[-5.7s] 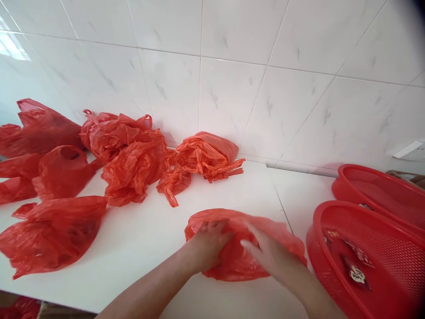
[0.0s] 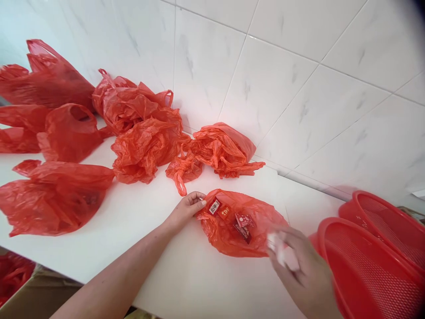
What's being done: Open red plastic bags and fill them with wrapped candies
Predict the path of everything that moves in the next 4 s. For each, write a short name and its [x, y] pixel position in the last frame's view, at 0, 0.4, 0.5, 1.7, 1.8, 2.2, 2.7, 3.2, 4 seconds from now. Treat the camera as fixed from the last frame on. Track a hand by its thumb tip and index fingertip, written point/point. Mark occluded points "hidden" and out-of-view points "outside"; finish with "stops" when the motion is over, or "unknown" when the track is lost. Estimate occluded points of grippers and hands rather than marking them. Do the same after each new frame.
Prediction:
red plastic bag: [242, 225] [245, 225] [243, 224] [268, 247] [269, 251] [265, 246] [258, 241] [253, 248] [244, 252]
handful of red wrapped candies: [234, 220] [234, 220] [234, 220] [308, 263] [303, 259] hidden hidden hidden hidden
white and red wrapped candy: [282, 250] [229, 217] [229, 217] hidden hidden hidden hidden hidden hidden
left hand: [208, 201]/[208, 201] [208, 202]/[206, 197] [210, 212]/[208, 198] [258, 185]/[263, 170] [261, 187]/[268, 170] [262, 208]/[270, 193] [242, 190]/[242, 198] [245, 201]/[248, 206] [242, 214]/[238, 216]
right hand: [263, 250]/[266, 226] [281, 243]/[296, 223] [281, 240]/[301, 220] [325, 197]/[288, 178] [287, 201]/[267, 175] [277, 186]/[253, 192] [277, 185]/[249, 192] [270, 192]/[243, 193] [247, 213]/[241, 204]

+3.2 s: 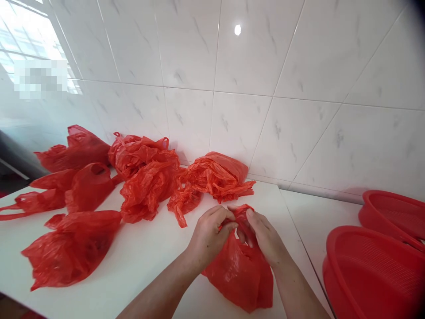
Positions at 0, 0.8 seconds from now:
red plastic bag: [240, 269] [241, 278]
left hand: [232, 222]/[235, 227] [234, 237]/[231, 239]
right hand: [248, 209]/[230, 214] [242, 235]/[236, 227]

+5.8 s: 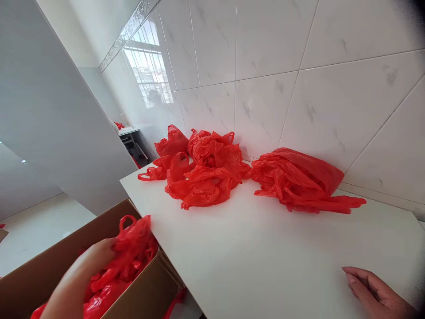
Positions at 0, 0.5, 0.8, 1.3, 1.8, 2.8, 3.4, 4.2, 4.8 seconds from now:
red plastic bag: [206, 182] [206, 182] [218, 183] [264, 197] [303, 267] [302, 247] [329, 282] [326, 291] [342, 310]
filled red plastic bag: [131, 244] [116, 258] hidden hidden hidden hidden hidden hidden hidden
left hand: [118, 255]/[122, 254] [192, 192]/[190, 178] [204, 177]/[204, 171] [245, 195]/[243, 196] [279, 230]/[272, 235] [261, 219]/[258, 222] [283, 260]/[286, 272] [285, 237]/[278, 248] outside

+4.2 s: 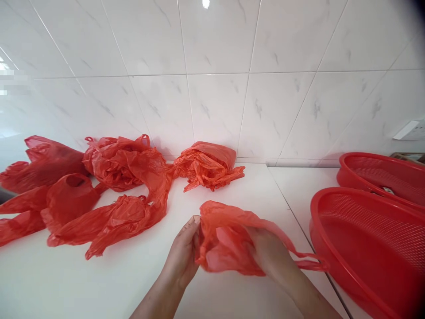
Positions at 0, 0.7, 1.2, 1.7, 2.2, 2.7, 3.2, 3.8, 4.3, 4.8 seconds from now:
red plastic bag: [232, 239] [237, 247] [239, 247] [236, 235] [229, 237] [235, 223] [233, 222] [230, 220] [233, 221] [237, 222]
left hand: [200, 219]/[198, 231] [256, 309]/[241, 316] [207, 251]/[220, 248] [213, 242]/[219, 247] [205, 218]/[205, 222] [207, 204]/[206, 209] [204, 202]/[203, 211] [207, 203]/[204, 208] [205, 204]/[204, 210] [209, 209]/[209, 216]

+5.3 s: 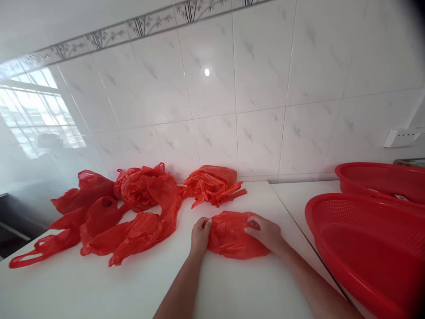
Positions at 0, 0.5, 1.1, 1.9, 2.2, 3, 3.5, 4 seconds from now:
right hand: [247, 230]/[249, 225] [237, 244]/[231, 229] [231, 252]/[225, 243] [217, 275]/[213, 271] [215, 293]/[215, 289] [238, 247]/[233, 245] [232, 248]/[224, 244] [228, 258]/[225, 254]

